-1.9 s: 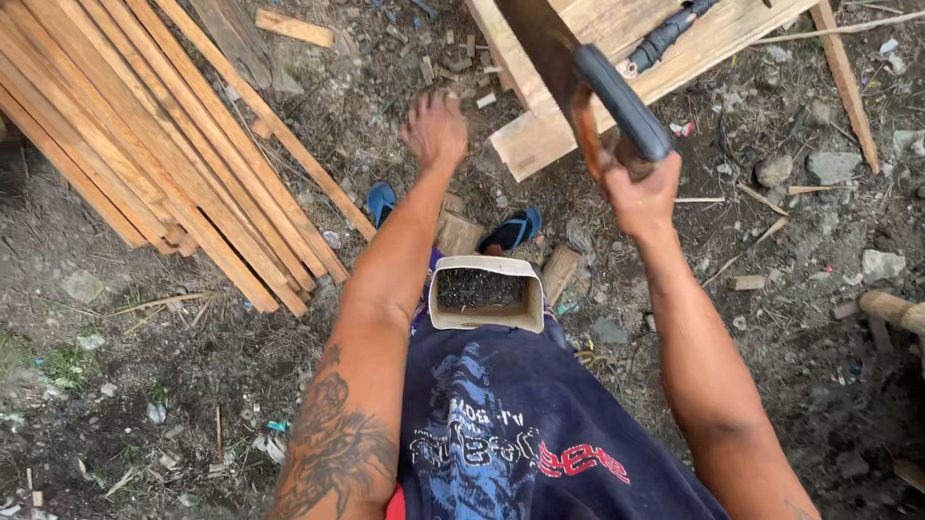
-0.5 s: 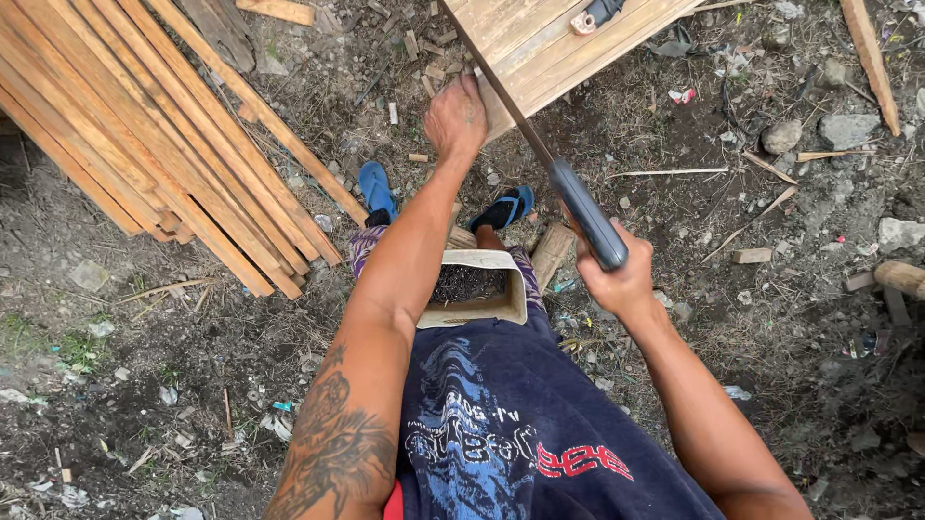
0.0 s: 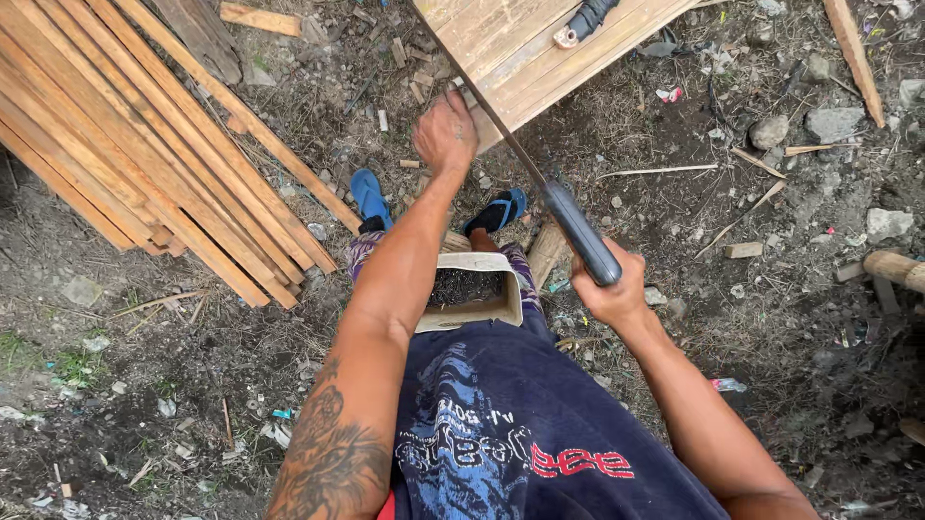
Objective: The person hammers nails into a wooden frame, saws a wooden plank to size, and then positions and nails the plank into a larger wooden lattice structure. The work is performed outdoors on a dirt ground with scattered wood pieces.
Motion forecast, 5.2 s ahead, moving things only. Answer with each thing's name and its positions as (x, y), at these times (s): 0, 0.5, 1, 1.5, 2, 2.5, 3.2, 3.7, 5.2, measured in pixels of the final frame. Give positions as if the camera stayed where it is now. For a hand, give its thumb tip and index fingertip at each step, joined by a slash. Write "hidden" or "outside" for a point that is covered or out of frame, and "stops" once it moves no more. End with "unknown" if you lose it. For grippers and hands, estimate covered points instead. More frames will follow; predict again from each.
handsaw with grey and orange handle: (516, 144) (501, 123) (470, 90) (479, 73) (513, 153) (498, 127) (559, 226) (550, 203) outside
left hand: (456, 89)/(456, 114) (451, 84)/(454, 111) (451, 87)/(455, 112) (439, 90)/(450, 118) (494, 146)/(485, 150) (484, 156)/(485, 149) (491, 146)/(483, 147) (474, 147)/(478, 140) (339, 106)/(330, 95)
right hand: (571, 248)/(565, 217) (546, 215)/(541, 194) (514, 179)/(517, 172) (532, 182)/(533, 174) (570, 249)/(576, 243) (517, 184)/(523, 176) (568, 260)/(569, 245) (567, 267)/(569, 246) (500, 41)/(530, 26)

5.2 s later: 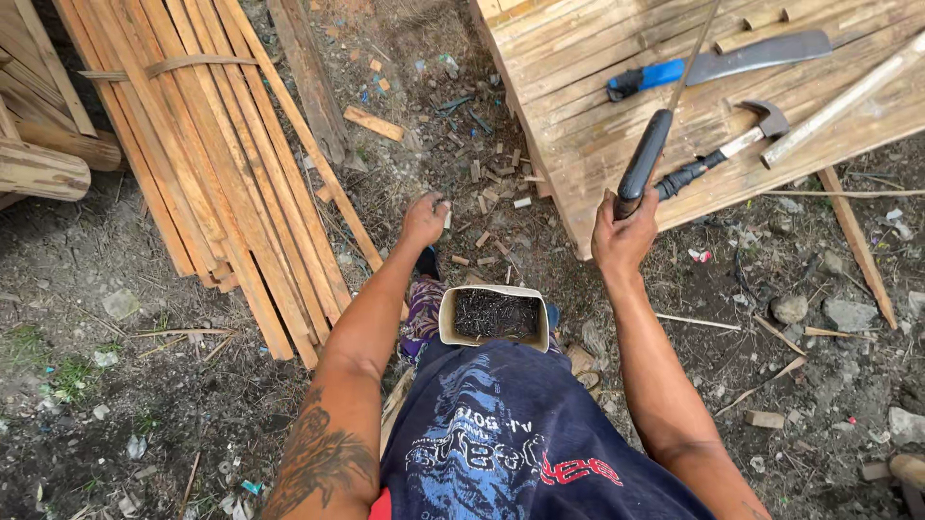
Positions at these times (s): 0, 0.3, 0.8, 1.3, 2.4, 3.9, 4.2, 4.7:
handsaw with grey and orange handle: (679, 90) (689, 15) (621, 49) stops
left hand: (445, 206)/(438, 197) (397, 167)/(396, 164) (383, 38)/(388, 36) outside outside outside outside outside
right hand: (606, 193)/(631, 188) (580, 110)/(614, 90) outside outside outside outside outside outside

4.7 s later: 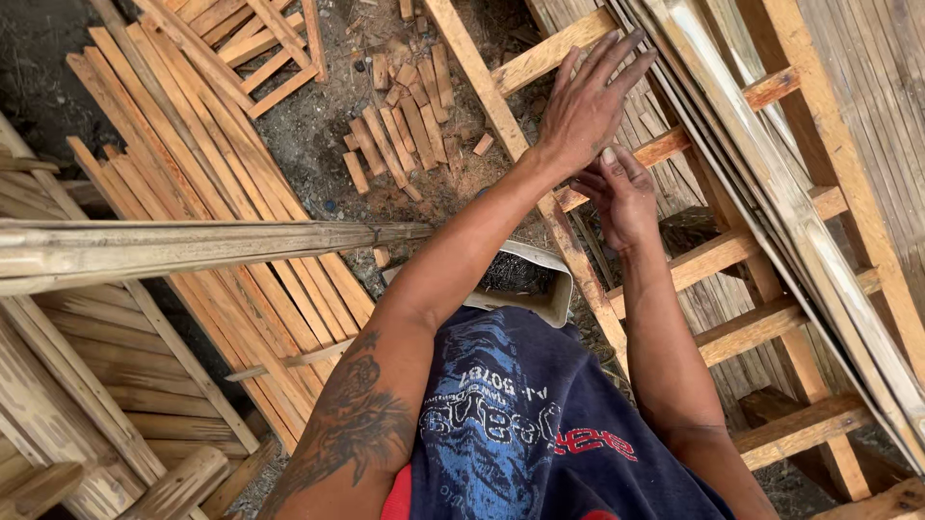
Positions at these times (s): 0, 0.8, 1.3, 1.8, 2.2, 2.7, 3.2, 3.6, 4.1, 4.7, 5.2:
tied bundle of grey and tan bamboo slats: (752, 181) (752, 181) (752, 181) (752, 181) (752, 181) (752, 181) (752, 181) (752, 181) (734, 221) (726, 233) (716, 237)
left hand: (605, 98)/(644, 59) (610, 278)/(615, 272) (679, 323)/(684, 319) (726, 466)/(726, 457) outside outside/(854, 510) (775, 418)/(774, 405) (715, 322)/(720, 306) (810, 270)/(839, 248) (780, 295)/(809, 286) (760, 303)/(786, 296)
right hand: (603, 161)/(592, 149) (617, 291)/(607, 292) (689, 333)/(674, 328) (785, 519)/(785, 513) outside outside (804, 425)/(784, 413) (764, 304)/(721, 285) (801, 301)/(759, 274) (804, 330)/(764, 292) (797, 339)/(756, 312)

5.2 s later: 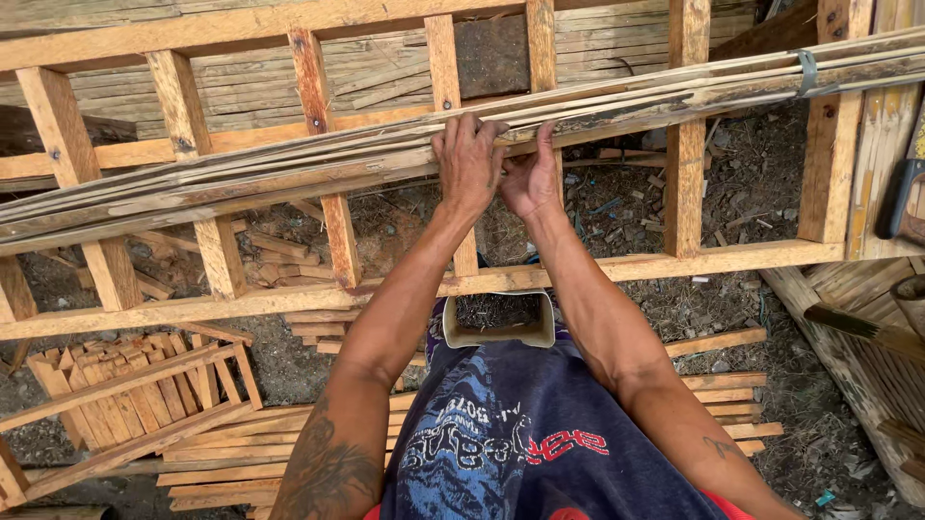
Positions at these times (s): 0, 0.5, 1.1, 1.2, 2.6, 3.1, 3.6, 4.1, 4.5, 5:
tied bundle of grey and tan bamboo slats: (441, 144) (373, 161) (283, 172) (283, 172) (283, 172) (283, 172) (283, 172) (330, 177) (364, 187) (321, 265)
left hand: (504, 150)/(503, 127) (484, 206)/(488, 188) (413, 381)/(398, 375) (438, 393)/(425, 386) (348, 479)/(345, 468) (353, 383)/(348, 368) (370, 210)/(361, 190) (328, 224)/(273, 192) (331, 218)/(328, 164) (389, 282)/(378, 238)
right hand: (557, 128)/(536, 128) (538, 124)/(521, 135) (402, 355)/(394, 359) (417, 371)/(414, 374) (351, 472)/(348, 461) (348, 351)/(346, 341) (393, 172)/(390, 167) (484, 165)/(454, 136) (446, 267)/(437, 198) (440, 245)/(418, 227)

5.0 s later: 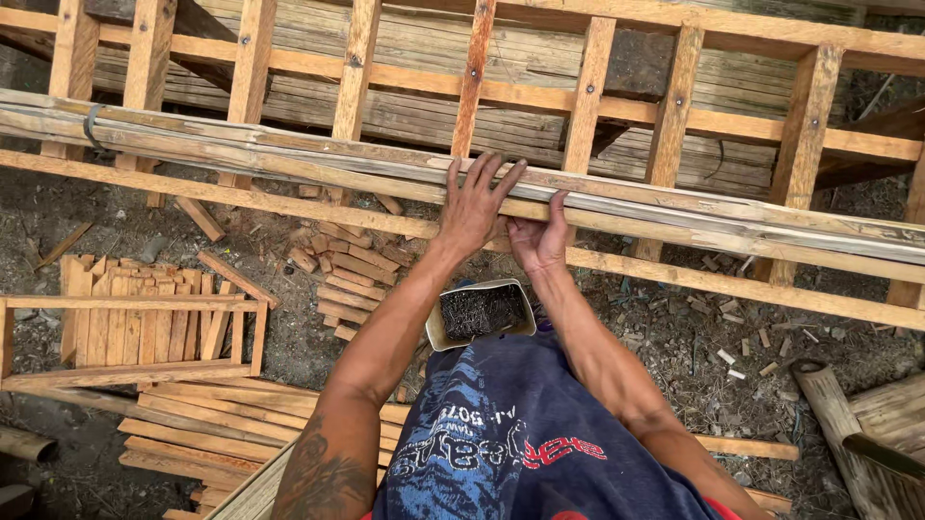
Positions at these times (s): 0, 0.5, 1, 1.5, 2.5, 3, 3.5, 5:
tied bundle of grey and tan bamboo slats: (448, 178) (438, 141) outside hidden hidden hidden hidden hidden
tied bundle of pale bamboo slats: (253, 494) (253, 494) (253, 494) (253, 494) (202, 480) (350, 202) (583, 96) (606, 104)
left hand: (498, 218)/(515, 162) (458, 155)/(459, 157) outside (418, 66)/(413, 50) (261, 426)/(190, 511) (413, 296)/(295, 283) (497, 196)/(488, 112) (765, 213)/(805, 178)
right hand: (563, 191)/(533, 183) (576, 155)/(545, 143) outside (429, 73)/(422, 81) outside/(129, 477) (350, 296)/(349, 207) (742, 36)/outside (881, 235)/(891, 234)

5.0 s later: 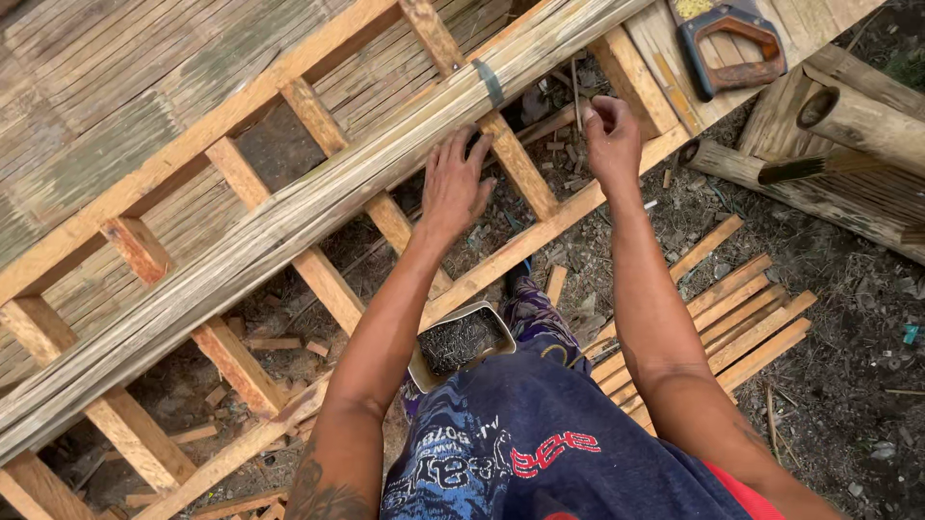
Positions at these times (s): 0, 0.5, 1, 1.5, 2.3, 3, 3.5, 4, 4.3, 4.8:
machete with blue handle: hidden outside outside outside (459, 93) (382, 135) (216, 349) (38, 489) outside outside
tied bundle of pale bamboo slats: (289, 224) (400, 131) (363, 153) (297, 203) (272, 236) (166, 276) stops
left hand: (490, 183)/(487, 133) (574, 30)/outside (521, 64)/outside (379, 141)/(344, 117) (385, 177)/(333, 158) (396, 197)/(354, 196) (316, 417)/(304, 412) outside/(170, 512) outside outside
right hand: (590, 110)/(599, 98) outside outside (564, 56)/(568, 46) (482, 73)/(498, 51) (445, 115)/(457, 99) (283, 327)/(274, 316) (93, 466)/(90, 454) outside outside

